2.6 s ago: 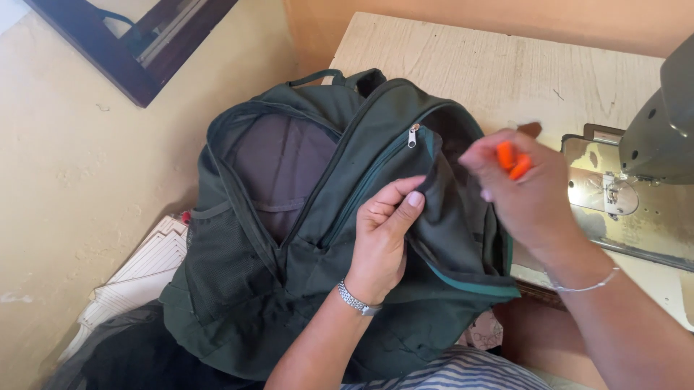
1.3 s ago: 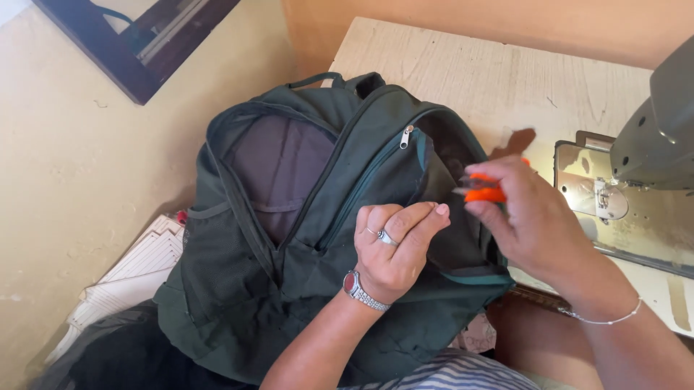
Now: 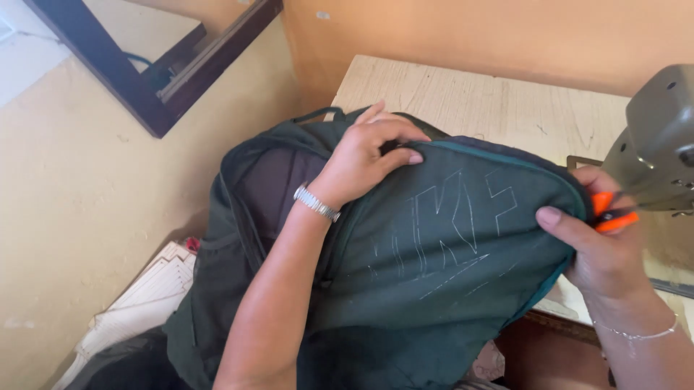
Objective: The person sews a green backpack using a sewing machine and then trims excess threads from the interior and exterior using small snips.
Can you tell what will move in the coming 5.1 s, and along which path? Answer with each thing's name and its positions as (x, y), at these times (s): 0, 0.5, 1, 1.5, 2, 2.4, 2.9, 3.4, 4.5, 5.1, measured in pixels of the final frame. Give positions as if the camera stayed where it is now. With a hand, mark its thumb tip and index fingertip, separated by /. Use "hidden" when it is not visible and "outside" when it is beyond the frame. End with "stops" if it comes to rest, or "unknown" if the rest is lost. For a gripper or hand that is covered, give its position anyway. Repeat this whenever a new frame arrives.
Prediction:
dark green backpack: (363, 255) (363, 252) (362, 248) (362, 251) (362, 260) (361, 249) (371, 245) (385, 262) (375, 258) (383, 259)
orange thread snips: (612, 213) (567, 216) (523, 162) (512, 148) (520, 127) (520, 217) (564, 231) (552, 215) (564, 205) (544, 237)
left hand: (420, 155)/(425, 144) (428, 163)/(434, 150) (485, 151)/(477, 143) (473, 115)/(470, 126) (389, 75)/(407, 57) (450, 154)/(466, 138) (476, 145)/(434, 143) (489, 150)/(465, 172) (497, 175)/(507, 173) (517, 165)/(462, 183)
right hand: (546, 214)/(563, 191) (526, 179)/(531, 163) (514, 132)/(495, 140) (497, 161)/(515, 138) (501, 139)/(520, 114) (501, 217)/(510, 198) (527, 230)/(527, 232) (515, 203)/(508, 195) (517, 199)/(504, 204) (550, 172)/(537, 177)

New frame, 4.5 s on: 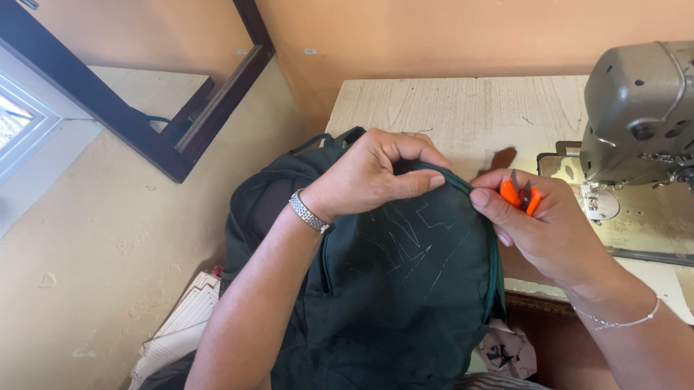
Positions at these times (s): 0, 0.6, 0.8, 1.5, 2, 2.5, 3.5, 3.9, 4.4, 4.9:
dark green backpack: (352, 265) (351, 265) (349, 264) (347, 266) (344, 267) (344, 266) (343, 265) (339, 257) (329, 261) (329, 260)
orange thread snips: (520, 196) (490, 228) (471, 214) (497, 188) (490, 183) (532, 175) (507, 278) (471, 282) (450, 255) (495, 271)
left hand: (442, 179)/(452, 176) (452, 169)/(411, 190) (448, 164)/(396, 182) (443, 160)/(396, 184) (442, 159)/(393, 182) (436, 157)/(389, 179) (377, 217)/(387, 229) (396, 238)/(397, 215) (416, 260)/(402, 218) (418, 254)/(400, 213)
right hand: (477, 196)/(469, 202) (487, 170)/(473, 177) (477, 163)/(472, 176) (479, 203)/(493, 171) (465, 194)/(491, 167) (501, 200)/(518, 155) (460, 276)/(474, 267) (447, 272)/(443, 287) (422, 223)/(423, 228) (462, 251)/(459, 252)

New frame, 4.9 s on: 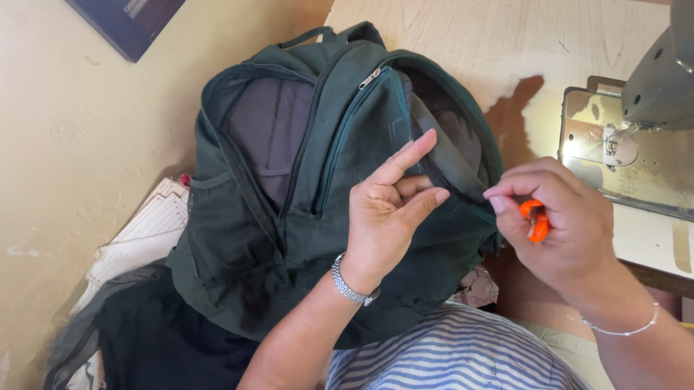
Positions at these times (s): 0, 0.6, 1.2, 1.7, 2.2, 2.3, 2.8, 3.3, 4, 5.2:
dark green backpack: (334, 186) (335, 193) (330, 189) (320, 190) (320, 187) (320, 186) (342, 190) (342, 190) (343, 200) (343, 197)
orange thread snips: (535, 220) (506, 176) (596, 173) (491, 225) (510, 252) (535, 241) (576, 194) (567, 195) (593, 168) (580, 183)
left hand: (445, 191)/(432, 138) (453, 190)/(441, 131) (450, 183)/(439, 129) (424, 161)/(410, 112) (432, 169)/(419, 120) (420, 158)/(420, 119) (478, 138)/(510, 116) (471, 186)/(476, 179) (429, 167)/(474, 128) (468, 147)/(462, 116)
right hand: (498, 193)/(495, 193) (496, 190)/(502, 157) (572, 203)/(578, 149) (454, 193)/(474, 189) (500, 201)/(496, 216) (493, 204)/(511, 206) (527, 180)/(522, 185) (520, 188)/(511, 191) (549, 173)/(541, 171) (534, 177)/(522, 184)

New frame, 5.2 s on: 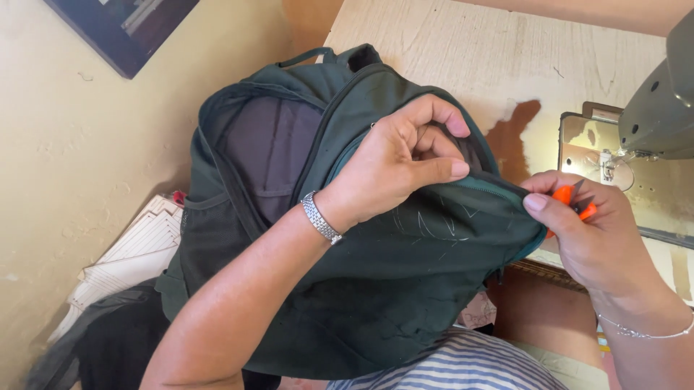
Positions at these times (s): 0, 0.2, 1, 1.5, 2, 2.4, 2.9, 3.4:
dark green backpack: (342, 214) (344, 213) (358, 216) (382, 224) (391, 226) (427, 260) (405, 260) (405, 260)
orange thread snips: (574, 203) (573, 203) (560, 215) (552, 236) (558, 238) (607, 254) (670, 204) outside
left hand: (467, 167)/(461, 137) (463, 163)/(460, 139) (466, 162)/(471, 147) (491, 107)/(492, 85) (502, 66)/(440, 69) (536, 63)/(534, 69) (417, 332)/(403, 340) (440, 338)/(420, 369)
right hand: (529, 196)/(518, 202) (529, 197)/(516, 205) (520, 214)/(504, 203) (513, 238)/(508, 225) (519, 241)/(515, 237) (597, 270)/(579, 230) (637, 224)/(659, 205) (659, 234)/(675, 226)

